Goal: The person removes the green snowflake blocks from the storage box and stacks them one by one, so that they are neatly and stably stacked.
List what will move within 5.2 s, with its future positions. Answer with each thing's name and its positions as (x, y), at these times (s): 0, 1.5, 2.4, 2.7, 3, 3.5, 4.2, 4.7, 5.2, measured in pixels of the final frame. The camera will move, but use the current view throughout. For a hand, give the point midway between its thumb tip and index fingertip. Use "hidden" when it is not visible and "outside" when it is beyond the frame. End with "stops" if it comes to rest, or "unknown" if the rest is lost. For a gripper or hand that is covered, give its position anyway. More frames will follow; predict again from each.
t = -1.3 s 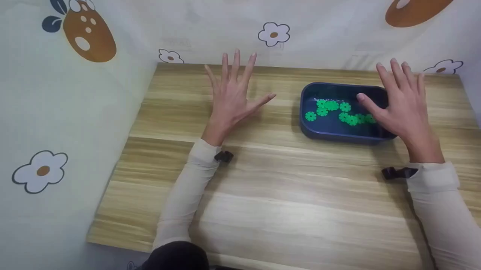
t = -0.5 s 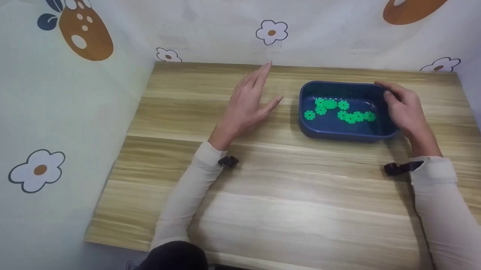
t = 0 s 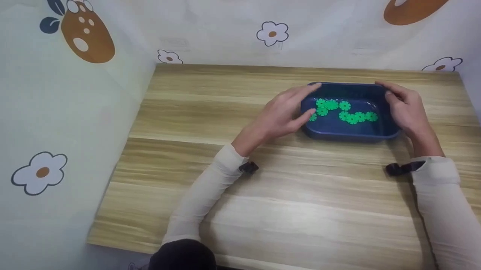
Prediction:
left hand: (315, 100) (324, 116) (323, 117) (328, 122) (327, 122) (329, 123) (330, 120) (330, 120) (337, 104)

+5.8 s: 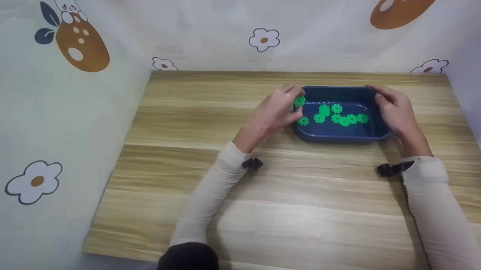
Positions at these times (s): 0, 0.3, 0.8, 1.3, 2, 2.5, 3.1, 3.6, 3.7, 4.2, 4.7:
green snowflake block: (300, 101) (281, 105) (264, 116) (262, 118) (262, 119) (262, 118) hidden hidden hidden (261, 118) (261, 118)
left hand: (299, 103) (280, 108) (260, 120) (257, 123) (256, 124) (258, 122) (275, 112) (307, 114) (311, 116) (310, 120) (305, 115)

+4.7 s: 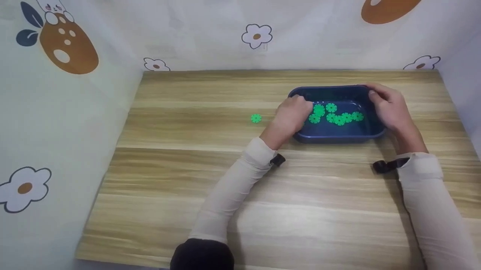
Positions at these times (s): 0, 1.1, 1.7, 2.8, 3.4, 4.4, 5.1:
left hand: (300, 114) (301, 117) (303, 119) (303, 119) (317, 118) (314, 122) (324, 116)

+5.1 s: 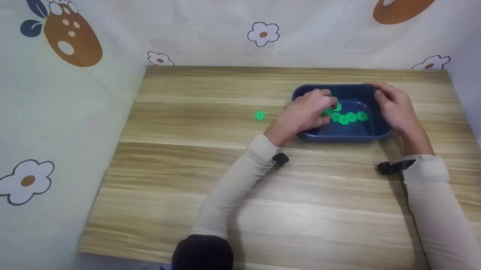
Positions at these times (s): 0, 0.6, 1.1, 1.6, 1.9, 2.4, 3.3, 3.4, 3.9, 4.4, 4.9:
green snowflake block: (328, 111) (313, 98) (292, 98) (275, 102) (264, 107) (260, 110) (260, 115) stops
left hand: (329, 115) (316, 104) (295, 104) (277, 107) (267, 111) (261, 114) (260, 119) (260, 118) (260, 118) (265, 113) (280, 105)

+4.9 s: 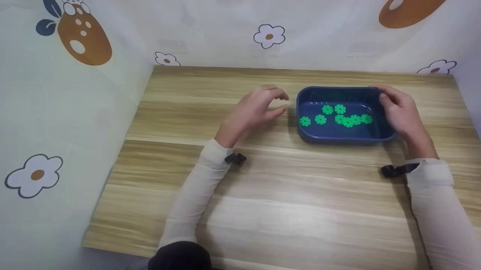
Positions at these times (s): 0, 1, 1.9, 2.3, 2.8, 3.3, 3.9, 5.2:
green snowflake block: (304, 121) (304, 121) hidden hidden hidden hidden (324, 107) (289, 104)
left hand: (285, 107) (309, 110) (307, 118) (308, 115) (311, 121) (318, 118) (326, 111) (290, 103)

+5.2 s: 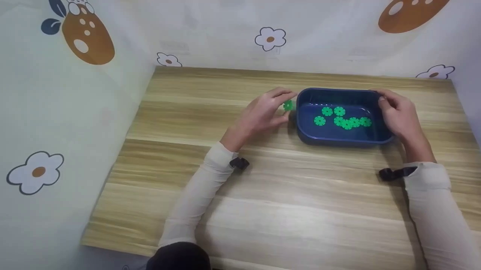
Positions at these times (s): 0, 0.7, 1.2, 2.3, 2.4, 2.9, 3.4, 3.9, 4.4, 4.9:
green snowflake block: (289, 106) (270, 106) (264, 112) (265, 117) (265, 117) (265, 117) (264, 117) (264, 117) (265, 116) hidden
left hand: (290, 105) (270, 110) (264, 116) (264, 122) (264, 122) (263, 122) (264, 122) (264, 122) (275, 113) (298, 111)

